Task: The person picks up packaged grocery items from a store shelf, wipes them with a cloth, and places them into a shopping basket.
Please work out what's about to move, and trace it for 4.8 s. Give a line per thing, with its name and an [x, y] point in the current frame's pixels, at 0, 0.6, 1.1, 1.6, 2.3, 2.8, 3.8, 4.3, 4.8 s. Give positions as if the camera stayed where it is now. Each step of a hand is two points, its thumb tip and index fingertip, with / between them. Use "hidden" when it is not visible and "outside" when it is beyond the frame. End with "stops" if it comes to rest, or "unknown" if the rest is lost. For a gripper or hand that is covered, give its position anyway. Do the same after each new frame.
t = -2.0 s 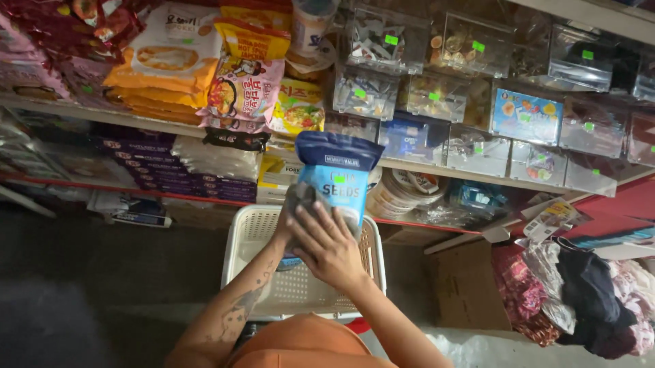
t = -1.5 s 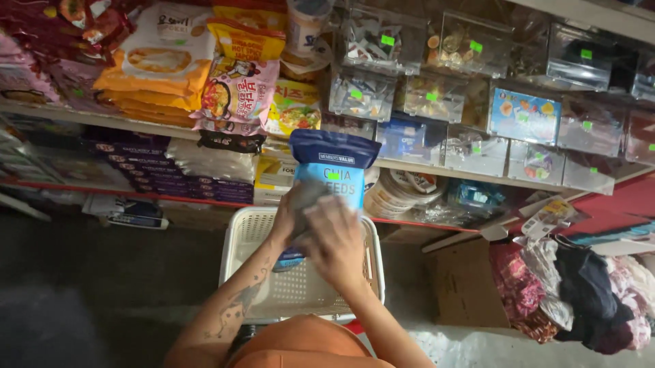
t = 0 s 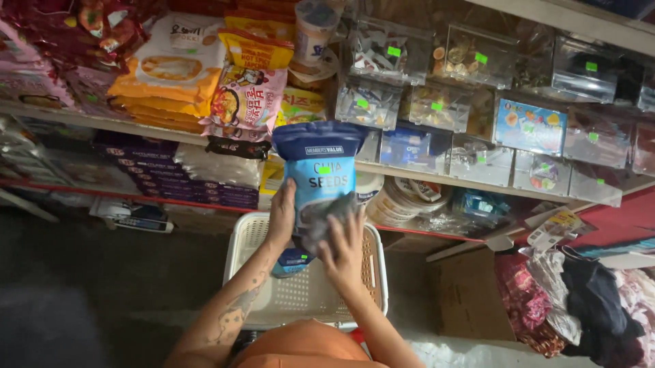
blue chia seeds bag: [321, 184] [351, 192] [330, 192] [323, 224] [347, 202] [326, 236] [327, 220] [325, 204] [321, 195]
gray wiping cloth: [327, 220] [317, 230] [307, 239] [339, 192] [347, 265] [355, 281] [347, 187] [357, 190] [345, 211]
left hand: [289, 182]/[303, 179] [316, 180]/[308, 164] [282, 195]/[321, 184] [307, 217]/[327, 202] [346, 205]/[334, 171] [314, 217]/[328, 230] [323, 224]/[327, 198] [321, 210]/[324, 188] [309, 202]/[315, 181]
right hand: [332, 233]/[348, 205] [370, 215]/[353, 206] [306, 249]/[309, 205] [339, 191]/[348, 161] [359, 230]/[347, 213] [352, 241]/[346, 236] [340, 199]/[366, 171] [355, 194]/[361, 167] [356, 204]/[364, 175]

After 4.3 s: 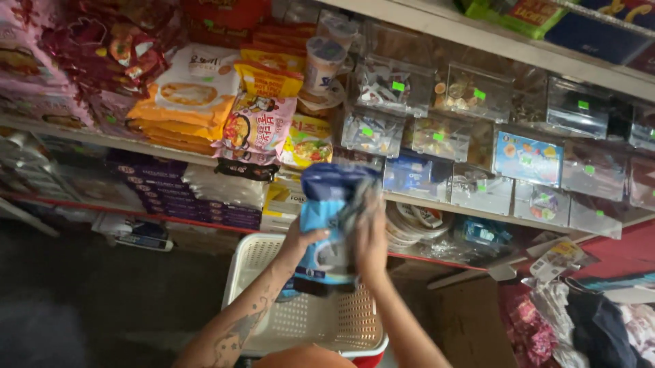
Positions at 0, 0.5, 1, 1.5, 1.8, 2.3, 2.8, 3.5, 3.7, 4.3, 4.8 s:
blue chia seeds bag: [330, 227] [326, 218] [334, 222] [360, 232] outside outside outside outside outside outside outside
gray wiping cloth: [360, 213] [348, 233] [377, 220] [391, 250] [538, 140] outside outside outside outside outside outside
left hand: [325, 232]/[329, 211] [314, 223]/[320, 205] [319, 228]/[325, 211] [339, 234]/[338, 185] [504, 100]/outside outside outside outside outside outside outside
right hand: [359, 217]/[365, 192] [359, 227]/[367, 200] [372, 231]/[369, 217] [366, 261]/[399, 204] [462, 129]/[608, 91] outside outside outside outside outside outside

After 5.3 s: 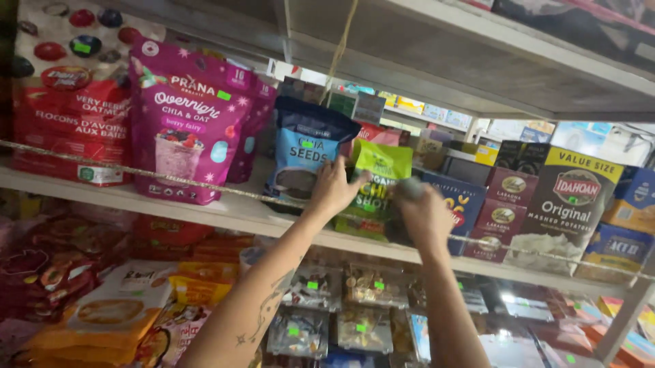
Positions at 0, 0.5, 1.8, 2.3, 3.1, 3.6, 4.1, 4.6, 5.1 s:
gray wiping cloth: [405, 204] [403, 174] [325, 193] outside outside outside outside outside outside
left hand: [370, 182]/[346, 158] [338, 136]/[352, 145] [301, 187]/[286, 176] outside outside outside outside outside outside
right hand: [396, 191]/[416, 188] [388, 144]/[385, 146] [321, 204]/[334, 187] outside outside outside outside outside outside

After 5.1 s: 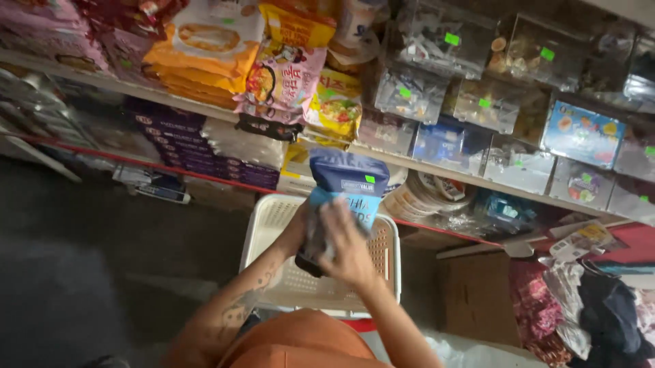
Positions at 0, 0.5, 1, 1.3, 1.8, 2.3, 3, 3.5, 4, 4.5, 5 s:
blue chia seeds bag: [344, 208] [327, 199] [333, 198] [350, 202] [355, 184] [345, 180] [370, 206] [353, 224] [352, 206] [349, 227] [345, 202]
gray wiping cloth: [318, 233] [336, 223] [337, 214] [363, 277] [370, 224] [345, 206] [394, 214] [395, 218] [343, 237] [348, 187] [345, 223]
left hand: [328, 209]/[333, 198] [315, 207]/[322, 185] [324, 207]/[330, 185] [329, 202]/[342, 182] [364, 197]/[355, 150] [330, 216]/[340, 178] [368, 201]/[363, 187] [340, 225]/[348, 210] [340, 213]/[345, 204] [348, 233]/[342, 203] [338, 211]/[335, 189]
right hand: [316, 248]/[329, 204] [339, 235]/[362, 195] [338, 220]/[356, 182] [379, 217]/[361, 211] [360, 235]/[379, 192] [348, 227]/[355, 185] [365, 220]/[395, 196] [378, 211]/[383, 200] [344, 262]/[362, 218] [338, 209]/[346, 173] [350, 245]/[350, 215]

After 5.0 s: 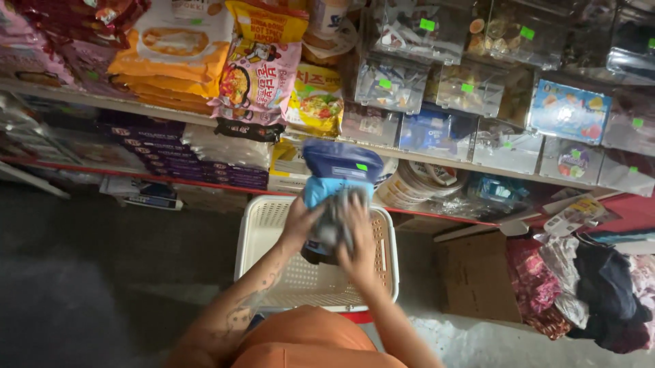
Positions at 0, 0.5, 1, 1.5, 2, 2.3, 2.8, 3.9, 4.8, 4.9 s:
blue chia seeds bag: [338, 196] [346, 203] [344, 193] [337, 202] [338, 195] [354, 207] [349, 210] [334, 187] [341, 185] [345, 191]
gray wiping cloth: [339, 218] [374, 256] [362, 237] [357, 209] [355, 219] [390, 220] [421, 188] [311, 219] [355, 253] [347, 247]
left hand: [331, 207]/[327, 184] [331, 199]/[335, 186] [315, 185]/[328, 168] [314, 184]/[330, 174] [320, 180]/[338, 177] [342, 219]/[323, 166] [335, 223]/[340, 204] [325, 220]/[320, 190] [310, 185]/[321, 172] [316, 192]/[307, 161]
right hand: [346, 240]/[344, 210] [380, 229]/[360, 217] [366, 233]/[358, 214] [354, 214]/[370, 181] [343, 234]/[363, 205] [385, 203]/[377, 194] [405, 185]/[418, 182] [316, 239]/[316, 203] [367, 218]/[342, 209] [371, 213]/[351, 204]

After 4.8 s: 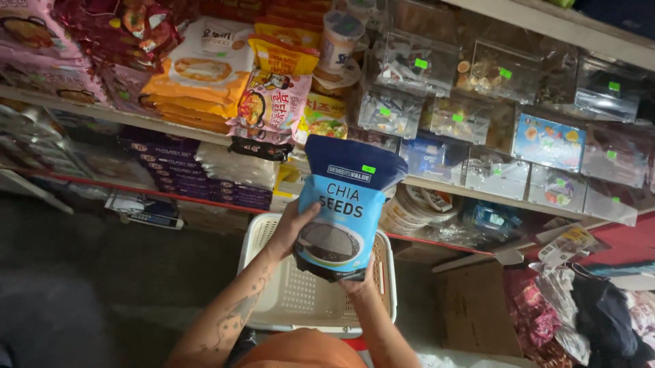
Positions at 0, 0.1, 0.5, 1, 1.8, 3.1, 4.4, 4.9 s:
blue chia seeds bag: [343, 208] [347, 213] [327, 196] [317, 211] [310, 186] [348, 225] [331, 227] [318, 207]
gray wiping cloth: [354, 276] [347, 269] [309, 230] [302, 210] [272, 204] [384, 243] [319, 185] [357, 219]
left hand: [316, 203]/[326, 193] [321, 210]/[313, 183] [298, 201]/[326, 200] [281, 197]/[322, 199] [280, 191]/[307, 188] [336, 228]/[334, 213] [326, 244]/[321, 213] [315, 224]/[308, 199]
right hand: [366, 242]/[343, 232] [370, 237]/[351, 227] [307, 257]/[302, 222] [298, 232]/[292, 199] [268, 240]/[265, 217] [371, 241]/[368, 227] [322, 206]/[315, 175] [353, 229]/[359, 210]

